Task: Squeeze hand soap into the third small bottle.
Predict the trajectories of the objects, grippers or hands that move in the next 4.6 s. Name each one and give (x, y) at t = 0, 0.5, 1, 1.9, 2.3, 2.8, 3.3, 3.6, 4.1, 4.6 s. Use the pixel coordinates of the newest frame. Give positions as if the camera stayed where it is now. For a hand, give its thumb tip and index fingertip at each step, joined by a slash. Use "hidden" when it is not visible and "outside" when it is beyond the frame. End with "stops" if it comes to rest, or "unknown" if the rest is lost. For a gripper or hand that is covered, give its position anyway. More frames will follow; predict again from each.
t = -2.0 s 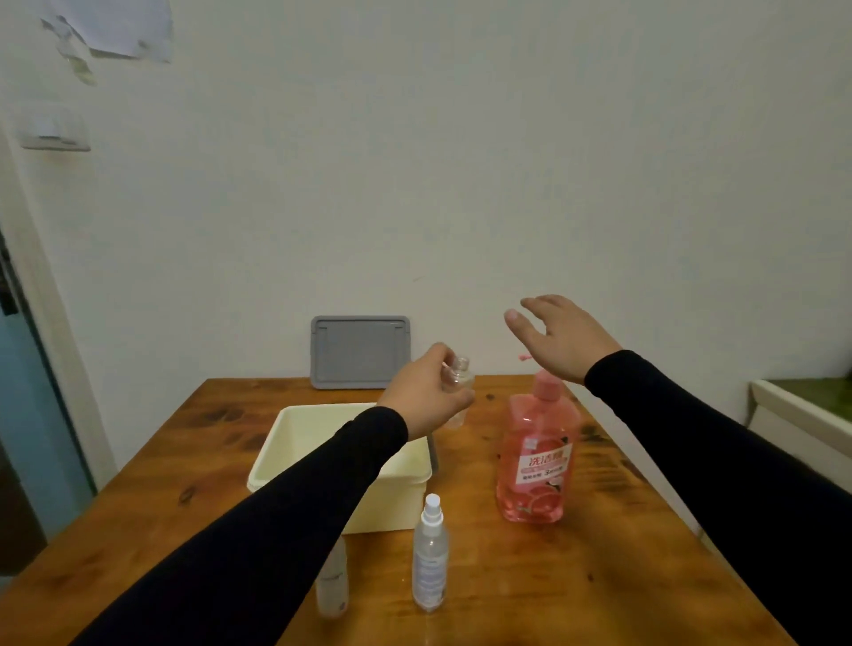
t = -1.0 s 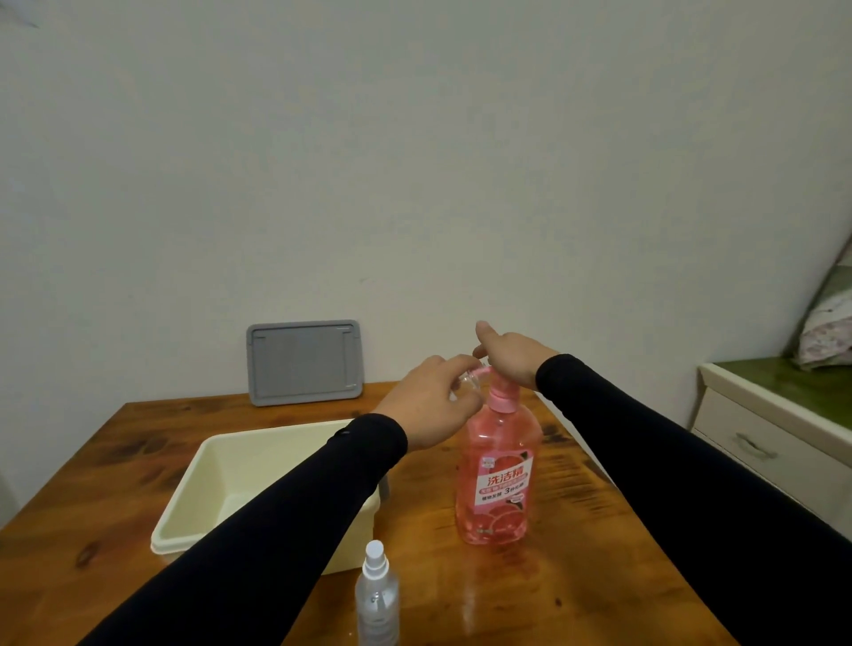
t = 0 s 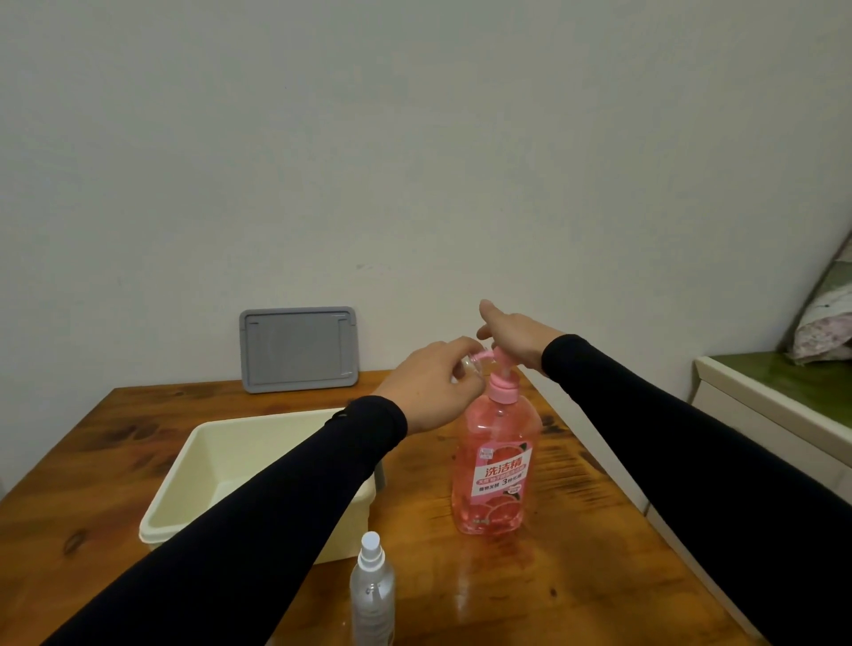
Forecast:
right hand: (480, 301)/(476, 333) (478, 303)/(474, 336) (480, 304)/(472, 337) (476, 317)/(472, 352) (477, 318)/(470, 353) (477, 317)/(470, 354) (478, 316)/(470, 353) (480, 302)/(472, 340) stops

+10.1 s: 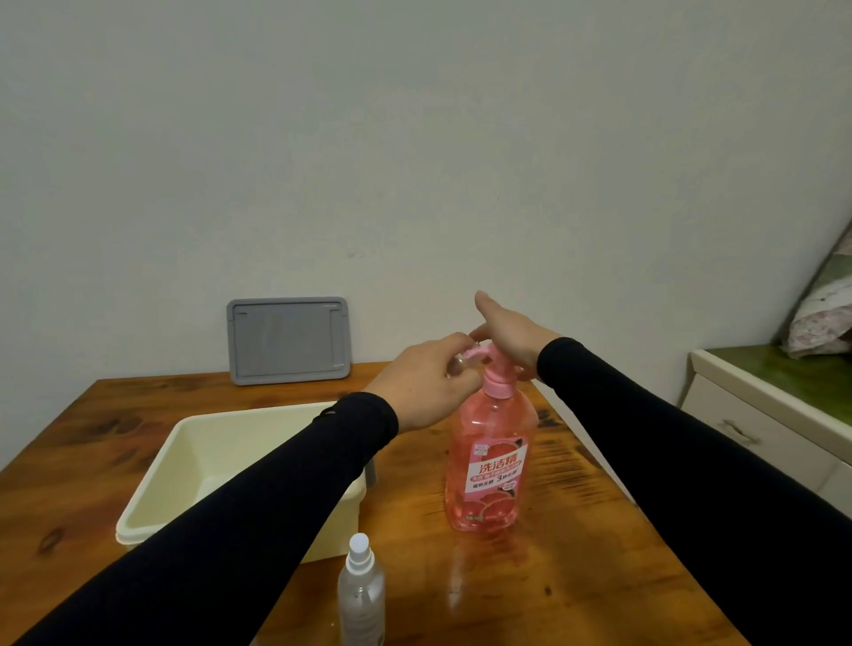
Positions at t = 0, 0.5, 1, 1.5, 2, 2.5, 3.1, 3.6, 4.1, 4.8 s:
right hand: (477, 294)/(468, 336) (478, 293)/(469, 336) (477, 293)/(467, 338) (478, 293)/(466, 338) (477, 294)/(466, 339) (475, 297)/(466, 341) (478, 289)/(468, 335) (478, 289)/(467, 336) (477, 293)/(469, 337) (488, 278)/(472, 322)

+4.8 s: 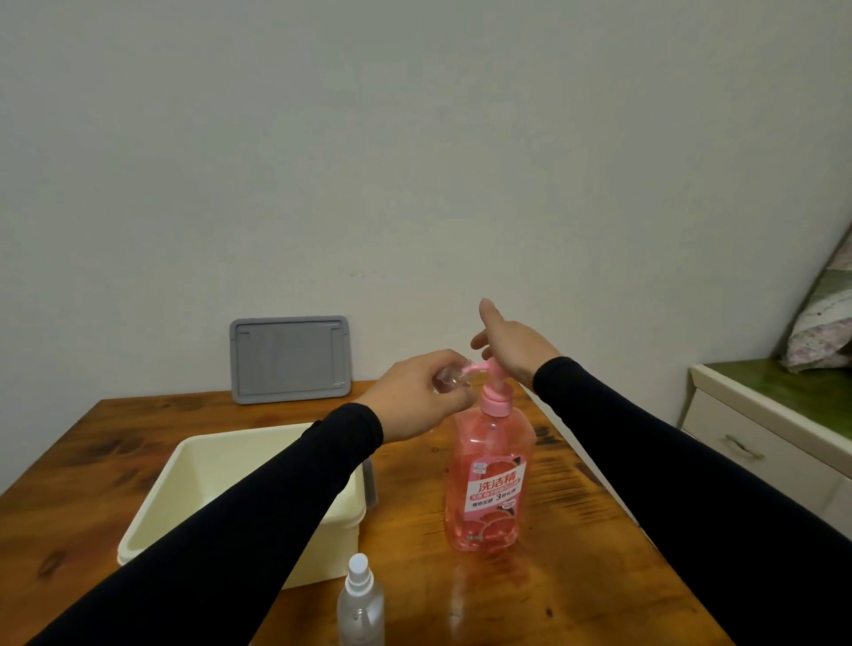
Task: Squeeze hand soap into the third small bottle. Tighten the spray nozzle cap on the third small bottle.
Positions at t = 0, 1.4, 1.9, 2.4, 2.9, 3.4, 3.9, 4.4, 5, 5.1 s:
small clear plastic bottle: (446, 386) (375, 407) (226, 465) outside outside outside outside outside (40, 643) (37, 641)
white spray nozzle cap with tube: hidden hidden outside outside outside outside (122, 443) (77, 461) (81, 480) (82, 488)
left hand: (479, 385)/(477, 366) (405, 391)/(397, 364) (255, 442)/(250, 407) outside outside outside (55, 633)/(52, 570) (82, 618)/(81, 555) (85, 610)/(83, 545) (80, 609)/(82, 543)
right hand: (485, 299)/(470, 341) (483, 278)/(460, 309) (349, 373)/(343, 390) outside/(42, 619) outside outside (94, 449)/(105, 433) (54, 465)/(58, 453) (53, 490)/(65, 471) (52, 495)/(70, 479)

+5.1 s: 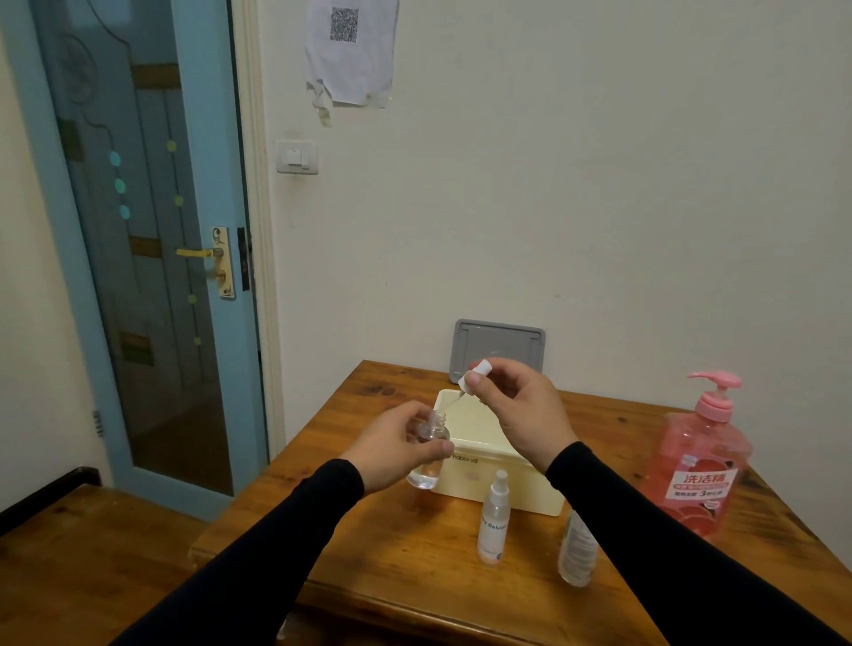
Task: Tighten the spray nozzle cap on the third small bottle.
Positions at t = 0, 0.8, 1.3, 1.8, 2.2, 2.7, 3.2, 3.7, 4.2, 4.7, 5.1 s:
small clear plastic bottle: (429, 452) (434, 447) (435, 446) (441, 442) (438, 442) (443, 440) (446, 442) (435, 441) (434, 439) (448, 443) (445, 436)
white spray nozzle cap with tube: (475, 374) (459, 399) (462, 397) (470, 391) (464, 391) (466, 386) (471, 391) (458, 393) (454, 394) (470, 394) (465, 391)
left hand: (454, 440)/(443, 413) (463, 442)/(451, 413) (466, 436)/(458, 416) (473, 433)/(466, 410) (470, 430)/(462, 416) (474, 425)/(464, 416) (476, 430)/(471, 408) (467, 429)/(454, 413) (464, 423)/(449, 419) (474, 431)/(469, 418) (475, 427)/(459, 417)
right hand: (469, 372)/(466, 370) (449, 400)/(445, 403) (451, 397)/(449, 401) (449, 385)/(457, 411) (457, 390)/(455, 415) (457, 382)/(447, 405) (444, 385)/(439, 398) (447, 392)/(447, 407) (455, 398)/(439, 412) (452, 388)/(437, 405) (457, 392)/(445, 409)

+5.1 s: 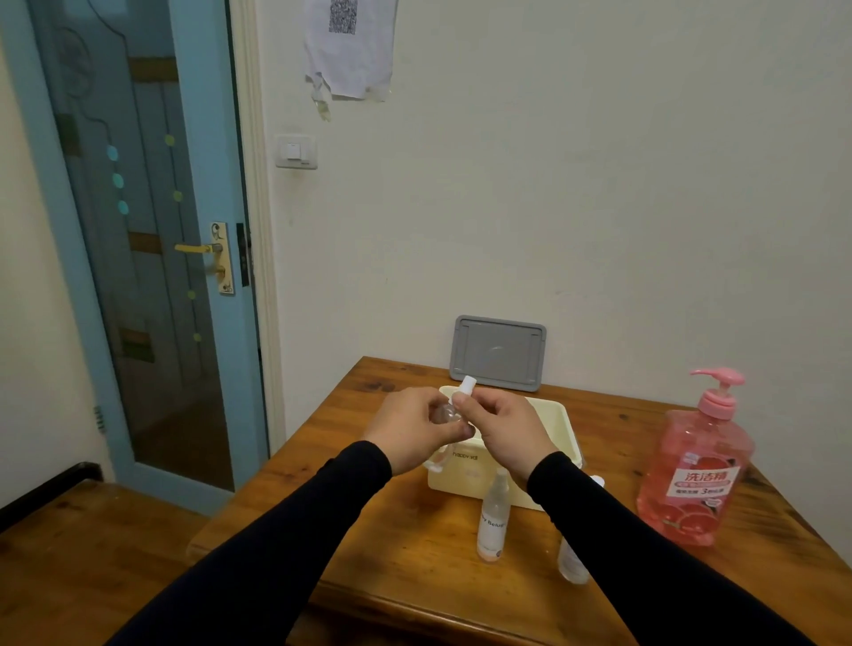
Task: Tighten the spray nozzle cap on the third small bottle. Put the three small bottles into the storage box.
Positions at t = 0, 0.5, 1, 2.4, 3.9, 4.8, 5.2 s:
small clear plastic bottle: (445, 434) (453, 426) (454, 424) (476, 418) (541, 458) (542, 461) (544, 453)
white spray nozzle cap with tube: (465, 389) (469, 369) (473, 372) (487, 371) (542, 430) (541, 441) (545, 436)
left hand: (474, 425)/(458, 415) (467, 395)/(479, 412) (478, 402)/(479, 411) (497, 395)/(487, 385) (554, 450)/(541, 454) (538, 443)/(528, 450) (544, 392)/(531, 402)
right hand: (457, 389)/(445, 407) (462, 370)/(444, 383) (458, 370)/(449, 398) (499, 350)/(482, 366) (577, 397)/(586, 390) (575, 401)/(582, 395) (584, 390)/(590, 382)

